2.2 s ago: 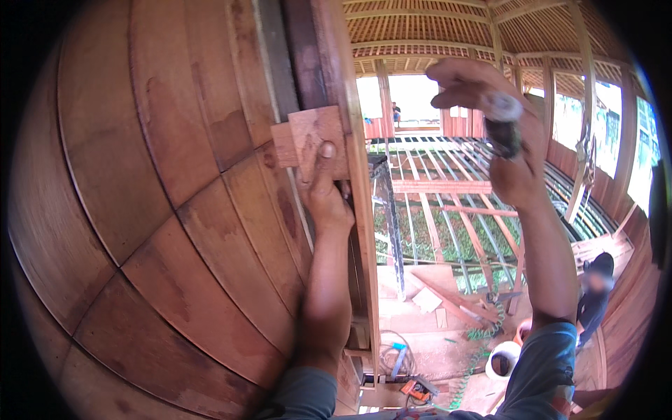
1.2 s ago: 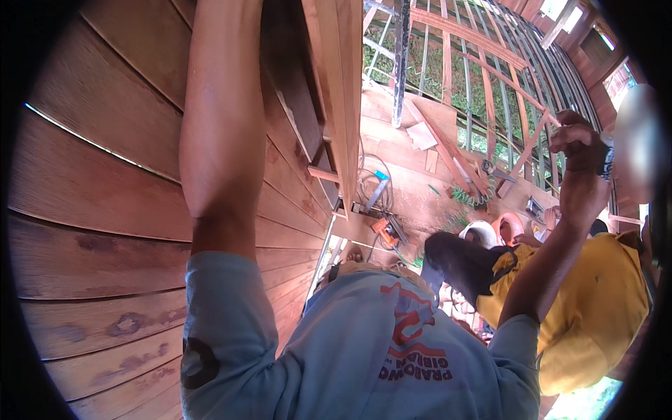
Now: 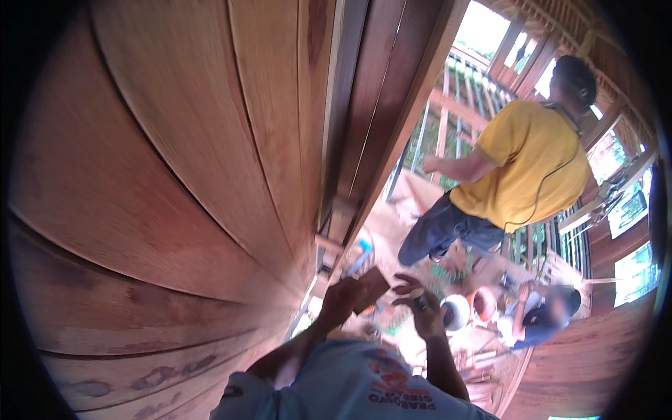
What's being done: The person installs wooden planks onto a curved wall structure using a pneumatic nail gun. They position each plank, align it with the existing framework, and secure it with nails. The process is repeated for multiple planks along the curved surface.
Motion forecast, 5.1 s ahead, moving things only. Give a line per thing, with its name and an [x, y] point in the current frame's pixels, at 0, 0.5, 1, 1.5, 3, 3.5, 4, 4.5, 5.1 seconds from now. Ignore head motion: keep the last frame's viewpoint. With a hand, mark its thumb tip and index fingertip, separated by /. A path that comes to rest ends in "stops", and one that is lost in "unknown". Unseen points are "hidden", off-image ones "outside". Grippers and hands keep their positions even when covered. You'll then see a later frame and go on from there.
small flat wooden block: [369, 289] [387, 298] [394, 257] [481, 81] [490, 135] [495, 130] [493, 114] [483, 88] [482, 76]
left hand: [362, 286]/[362, 288] [380, 300]/[374, 294] [376, 274]/[377, 251] [470, 115]/[463, 101] [494, 162]/[483, 151] [494, 161]/[481, 148] [494, 148]/[485, 134] [480, 119]/[481, 102] [482, 106]/[479, 97]
right hand: [420, 291]/[401, 289] [423, 298]/[408, 293] [440, 304]/[430, 297] [430, 314]/[420, 313] [399, 324]/[394, 320] [391, 328]/[388, 325] [388, 326]/[385, 323] [381, 324]/[380, 323] [379, 322]/[376, 320]

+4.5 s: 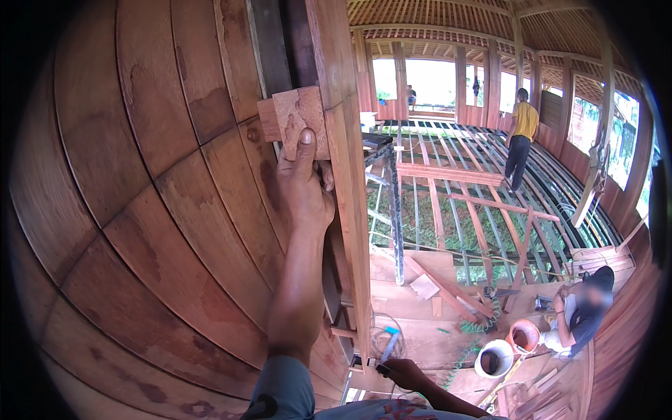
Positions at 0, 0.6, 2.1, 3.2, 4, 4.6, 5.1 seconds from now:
small flat wooden block: [300, 119] [296, 113] [296, 114] [381, 390] hidden hidden outside
orange pneumatic nail gun: [403, 379] [403, 379] [403, 379] [403, 379] [403, 377] [405, 375] [449, 359]
green coiled air hose: [469, 349] [469, 349] [469, 349] [469, 349] [469, 349] [441, 343] [457, 315]
left hand: [304, 135]/[312, 127] [300, 128]/[310, 125] [295, 131]/[298, 119] [369, 393]/[370, 388] outside outside outside
right hand: [380, 369]/[382, 370] [375, 366]/[377, 367] [379, 368]/[380, 368] [416, 379]/[413, 385] [396, 390]/[404, 385] [406, 384]/[415, 381] [449, 365]/[450, 359]

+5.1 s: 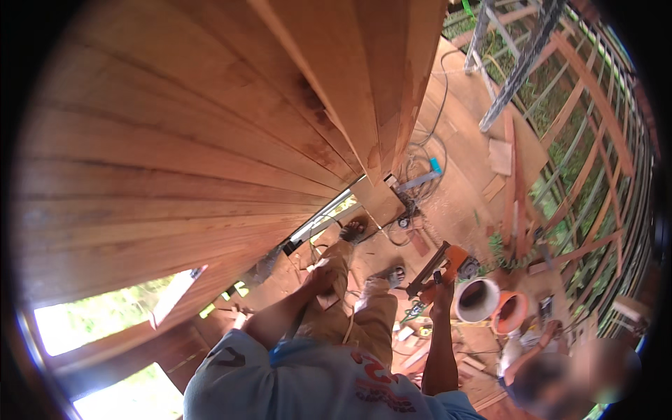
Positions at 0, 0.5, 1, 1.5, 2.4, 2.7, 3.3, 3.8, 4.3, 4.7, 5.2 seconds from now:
small flat wooden block: [327, 295] [343, 225] hidden hidden hidden hidden hidden hidden hidden hidden hidden
orange pneumatic nail gun: [443, 268] [474, 231] hidden hidden hidden hidden hidden hidden hidden hidden hidden
green coiled air hose: [494, 252] [435, 308] [481, 272] [497, 264] [499, 257] [501, 256] [502, 238] [502, 242] [501, 236] [529, 225] [525, 211]
left hand: [335, 274]/[334, 273] [313, 198]/[317, 190] unknown
right hand: [435, 276]/[444, 268] [472, 257]/[465, 226] unknown

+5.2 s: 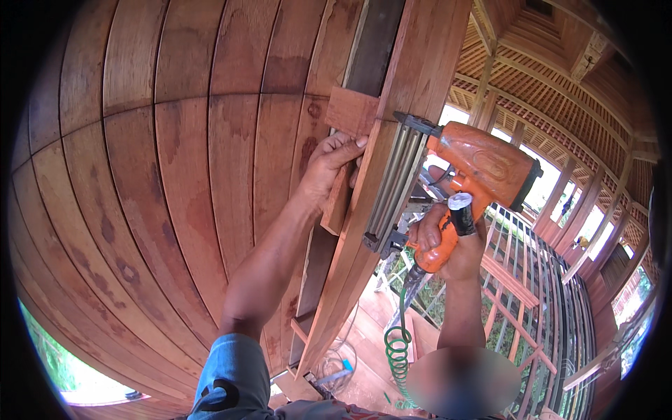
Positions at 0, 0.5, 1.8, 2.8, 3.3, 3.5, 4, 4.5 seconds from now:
small flat wooden block: [337, 202] [338, 203] [312, 152] stops
orange pneumatic nail gun: [459, 183] [458, 181] [484, 217] [452, 191] stops
green coiled air hose: [398, 352] [397, 353] [409, 367] [404, 358] stops
left hand: [361, 136]/[364, 150] [362, 138]/[357, 154] [371, 96]/[378, 94] [363, 97]/[365, 97] stops
right hand: [460, 204]/[435, 171] [460, 201]/[433, 170] [505, 240]/[457, 203] [452, 214]/[428, 184] [451, 217]/[428, 184] [449, 217]/[427, 183] [451, 219]/[427, 184] [443, 214]/[424, 193]

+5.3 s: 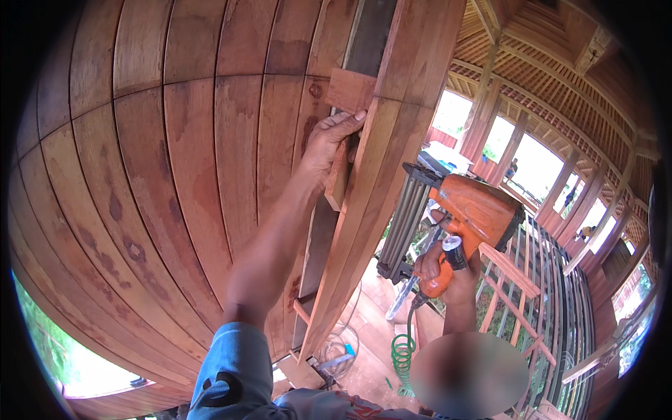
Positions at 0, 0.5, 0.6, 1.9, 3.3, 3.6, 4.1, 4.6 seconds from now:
small flat wooden block: [337, 178] [337, 179] [336, 178] [330, 171] [312, 224] [303, 281] [304, 275] [295, 273]
orange pneumatic nail gun: [456, 220] [459, 213] [460, 208] [447, 172] [407, 319] [375, 382] [372, 411] outside
green coiled air hose: [402, 357] [404, 354] [403, 352] [402, 345] [396, 394] [416, 404] [407, 416] outside
left hand: [361, 110]/[364, 121] [358, 105]/[359, 125] [356, 102]/[358, 124] [346, 98]/[353, 127] [354, 166]/[349, 164] [349, 254]/[343, 242] [341, 251]/[339, 242] [329, 240]/[327, 235]
right hand: [455, 242]/[437, 214] [459, 232]/[439, 204] [459, 229]/[439, 198] [445, 193]/[429, 185] [395, 332]/[397, 330] [367, 396]/[365, 392] [365, 416]/outside outside

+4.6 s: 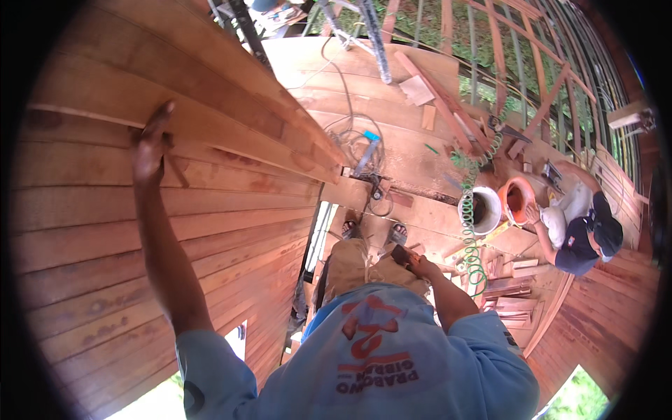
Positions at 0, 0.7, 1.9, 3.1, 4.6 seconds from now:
small flat wooden block: [176, 170] [294, 254] [214, 166] [208, 174] [226, 180]
orange pneumatic nail gun: [405, 258] hidden [399, 233] [424, 240] [407, 249]
left hand: [163, 113]/[172, 102] [265, 222]/[272, 220] [214, 119]/[215, 111] [215, 124]/[209, 124] [238, 133]/[233, 131]
right hand: [407, 268]/[418, 260] [385, 222]/[380, 216] [395, 246]/[415, 238] [425, 255]/[439, 244] [410, 258]/[425, 249]

